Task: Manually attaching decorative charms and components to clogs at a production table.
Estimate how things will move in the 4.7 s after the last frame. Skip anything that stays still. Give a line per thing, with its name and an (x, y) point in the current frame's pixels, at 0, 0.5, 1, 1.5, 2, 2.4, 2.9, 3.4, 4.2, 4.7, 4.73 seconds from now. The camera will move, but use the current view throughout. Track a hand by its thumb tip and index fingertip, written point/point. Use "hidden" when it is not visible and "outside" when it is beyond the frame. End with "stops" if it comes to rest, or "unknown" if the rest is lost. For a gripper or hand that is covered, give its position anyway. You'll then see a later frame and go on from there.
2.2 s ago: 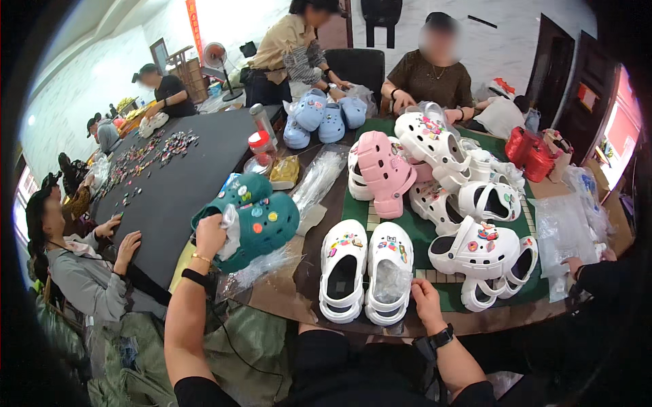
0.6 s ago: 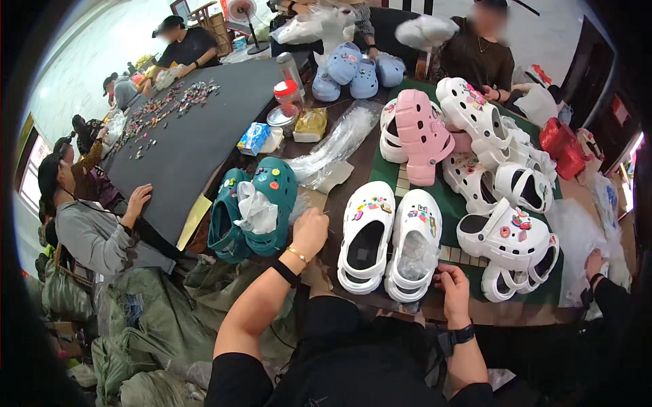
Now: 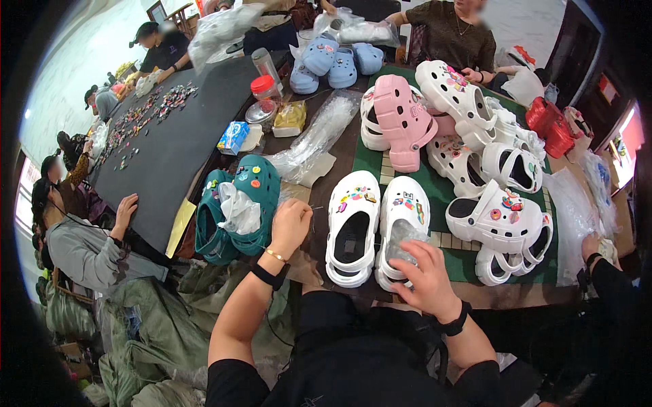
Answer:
thin clear plastic tie: (315, 212) (313, 224) (339, 252) (300, 194) hidden hidden hidden hidden (272, 132) (242, 86) (236, 81)
left hand: (308, 212)/(307, 212) (304, 213)/(302, 209) (335, 252)/(334, 248) (295, 189)/(294, 188) (289, 169)/(290, 171) (291, 168)/(290, 170) (277, 161)/(277, 162) (291, 172)/(287, 175) (274, 141)/(274, 145) (252, 111)/(257, 112) (249, 110)/(254, 110)
right hand: (398, 286)/(398, 262) (411, 263)/(415, 248) (387, 290)/(384, 280) (407, 285)/(402, 282) (425, 282)/(421, 279) (439, 284)/(435, 282) (434, 279)/(430, 276) (439, 280)/(434, 277) (439, 276)/(435, 273) (444, 270)/(439, 268) (445, 269)/(441, 267)

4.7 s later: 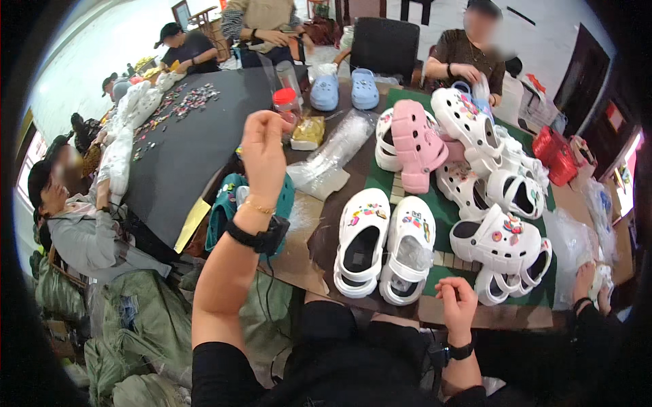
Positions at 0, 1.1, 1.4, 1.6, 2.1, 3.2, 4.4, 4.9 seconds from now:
thin clear plastic tie: (269, 92) (367, 354) (375, 347) (376, 326) (326, 231) (423, 264) (397, 256) (400, 255)
left hand: (278, 120)/(283, 122) (338, 346)/(354, 341) (348, 341)/(362, 336) (348, 319)/(361, 312) (326, 249)/(329, 251) (419, 252)/(419, 251) (389, 255)/(387, 245) (291, 222)/(281, 204)
right hand: (446, 285)/(442, 283) (396, 326)/(395, 335) (404, 312)/(402, 323) (408, 300)/(404, 312) (413, 287)/(406, 296) (414, 287)/(412, 292) (404, 259)/(403, 256) (405, 265)/(404, 261)

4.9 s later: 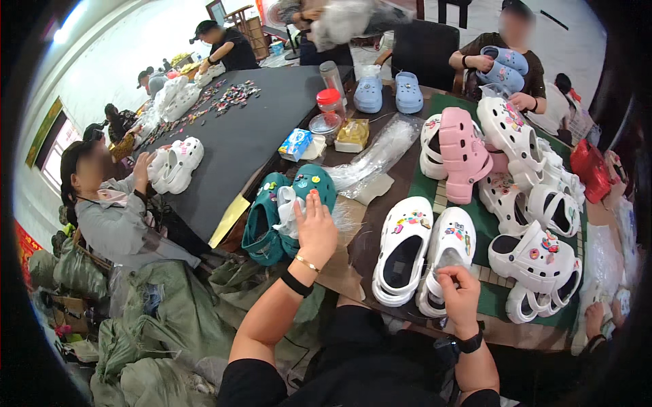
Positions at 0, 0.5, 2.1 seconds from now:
left hand: (331, 225)/(322, 206) (351, 239)/(343, 220) (395, 233)/(407, 215)

